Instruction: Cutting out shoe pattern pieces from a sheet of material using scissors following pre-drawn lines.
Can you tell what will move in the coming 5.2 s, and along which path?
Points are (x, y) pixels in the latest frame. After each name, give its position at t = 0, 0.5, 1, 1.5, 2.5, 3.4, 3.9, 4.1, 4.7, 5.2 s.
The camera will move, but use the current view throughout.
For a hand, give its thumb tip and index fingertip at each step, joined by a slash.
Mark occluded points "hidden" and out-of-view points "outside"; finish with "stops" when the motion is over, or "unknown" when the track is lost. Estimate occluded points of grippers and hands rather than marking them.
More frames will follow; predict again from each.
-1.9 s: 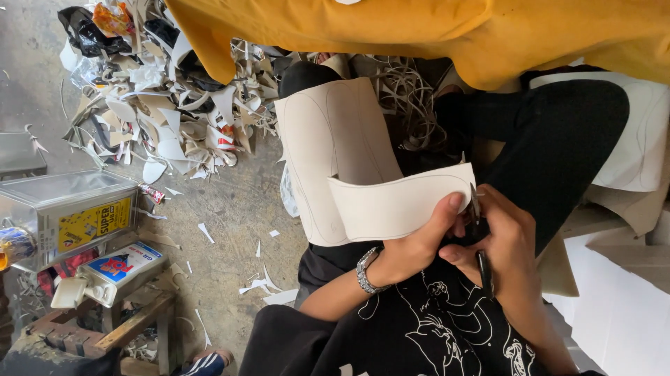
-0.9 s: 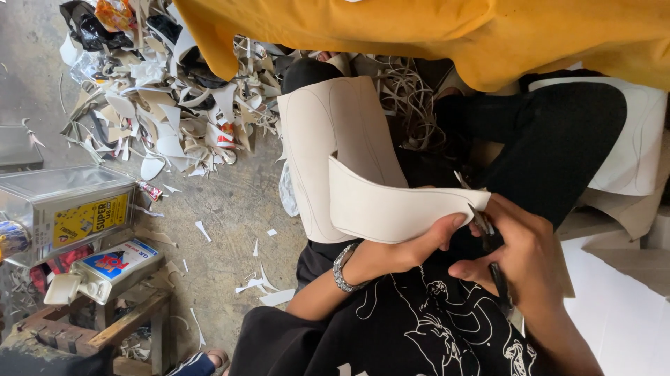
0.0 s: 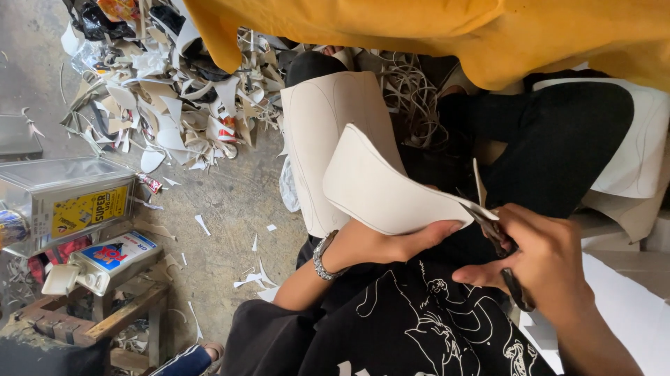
black-handled metal scissors: (500, 240) (498, 240) (495, 238) (495, 241) (489, 240) (495, 242) (487, 238) (483, 237) (478, 236) (478, 233)
cream insole-shaped pattern piece: (389, 195) (397, 179) (397, 176) (413, 179) (391, 163) (398, 165) (392, 153) (389, 159) (391, 157) (404, 156)
left hand: (453, 231)/(465, 203) (444, 208)/(450, 184) (448, 213)/(453, 189) (421, 198)/(400, 218) (436, 199)/(427, 223) (449, 210)/(433, 234) (432, 178)/(410, 219) (434, 185)/(403, 225) (431, 182)/(407, 223) (438, 185)/(416, 226)
right hand: (453, 276)/(510, 250) (455, 268)/(513, 248) (450, 266)/(502, 239) (449, 266)/(504, 246) (436, 262)/(484, 230) (443, 264)/(491, 237) (441, 266)/(483, 234) (434, 263)/(478, 229) (449, 257)/(456, 207) (449, 255)/(453, 209)

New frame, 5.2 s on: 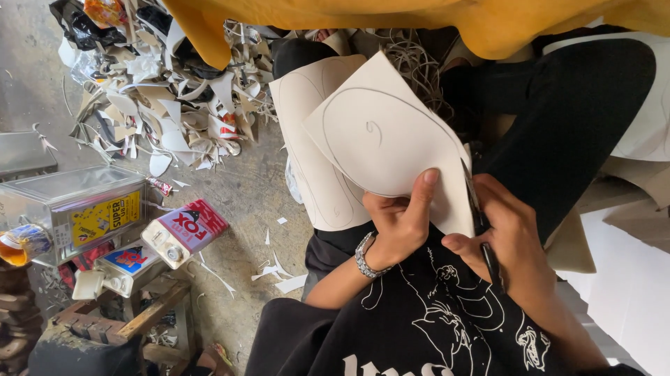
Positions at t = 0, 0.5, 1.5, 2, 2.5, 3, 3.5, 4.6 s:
black-handled metal scissors: (478, 217) (480, 220) (493, 217) (493, 220) (497, 220) (502, 220) (500, 221) (510, 223)
cream insole-shaped pattern piece: (394, 142) (394, 143) (410, 150) (412, 166) (418, 173) (428, 175) (432, 195) (437, 204)
left hand: (432, 171)/(412, 215) (434, 171)/(414, 214) (434, 181)/(405, 207) (444, 190)/(439, 198) (447, 195)/(440, 194) (449, 204)/(439, 171) (440, 201)/(427, 219) (449, 218)/(451, 196)
right hand: (447, 244)/(452, 193) (442, 249)/(463, 211) (447, 244)/(495, 229) (447, 249)/(499, 231) (452, 254)/(504, 229) (457, 256)/(506, 232) (453, 265)/(490, 211) (461, 265)/(523, 221)

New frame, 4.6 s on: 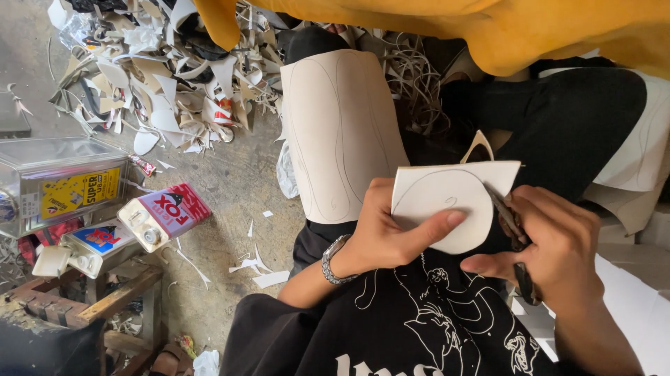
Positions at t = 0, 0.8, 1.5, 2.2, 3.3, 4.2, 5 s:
black-handled metal scissors: (511, 229) (510, 231) (518, 230) (534, 221) (503, 227) (512, 234) (522, 235)
cream insole-shaped pattern piece: (448, 203) (451, 217) (436, 226) (432, 225) (400, 192) (391, 195) (384, 185)
left hand: (460, 216)/(462, 196) (466, 212)/(440, 227) (462, 217)/(461, 218) (376, 217)/(414, 231) (478, 200)/(473, 237) (478, 221)/(467, 239) (454, 223)/(452, 200)
right hand: (461, 266)/(522, 228) (460, 279)/(501, 208) (463, 265)/(536, 235) (476, 256)/(536, 217) (447, 264)/(483, 229) (455, 278)/(499, 224) (461, 268)/(506, 202)

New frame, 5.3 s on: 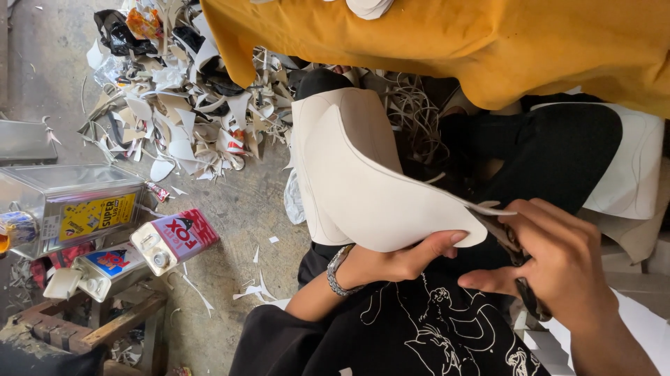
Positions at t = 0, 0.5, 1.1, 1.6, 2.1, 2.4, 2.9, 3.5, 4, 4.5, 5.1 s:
black-handled metal scissors: (514, 251) (518, 248) (514, 245) (514, 246) (520, 244) (521, 245) (516, 247) (500, 255) (492, 256) (484, 254) (487, 253)
cream insole-shaped pattern piece: (385, 202) (394, 186) (371, 176) (374, 176) (384, 177) (390, 173) (411, 179) (400, 182) (407, 182) (413, 183) (423, 185)
left hand: (437, 238)/(455, 230) (460, 246)/(463, 224) (418, 211)/(425, 205) (427, 214)/(433, 210) (436, 221)/(446, 221) (446, 224)/(427, 240) (422, 214)/(394, 234) (432, 208)/(403, 248) (437, 209)/(414, 246) (442, 211)/(413, 243) (457, 216)/(423, 247)
right hand: (456, 280)/(508, 234) (460, 276)/(519, 242) (456, 268)/(519, 247) (457, 282)/(518, 244) (460, 274)/(538, 249) (462, 276)/(534, 248) (459, 278)/(523, 249) (443, 278)/(504, 247) (438, 280)/(492, 256) (430, 283)/(473, 251) (441, 278)/(477, 256)

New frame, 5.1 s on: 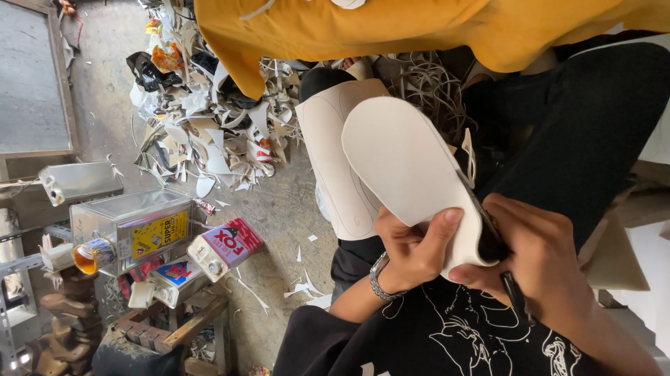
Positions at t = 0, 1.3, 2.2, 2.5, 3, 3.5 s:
black-handled metal scissors: (496, 240) (508, 231) (515, 225) (519, 223) (520, 220) (522, 217)
cream insole-shaped pattern piece: (416, 178) (444, 176) (449, 179) (454, 183) (456, 183) (462, 184)
left hand: (452, 207)/(426, 241) (450, 185)/(431, 218) (460, 193)/(445, 217) (463, 197)/(446, 222) (466, 198)/(443, 227) (472, 199)/(452, 224)
right hand: (446, 271)/(490, 243) (453, 274)/(496, 219) (452, 265)/(510, 214) (453, 255)/(513, 210) (454, 265)/(521, 216) (457, 259)/(530, 214)

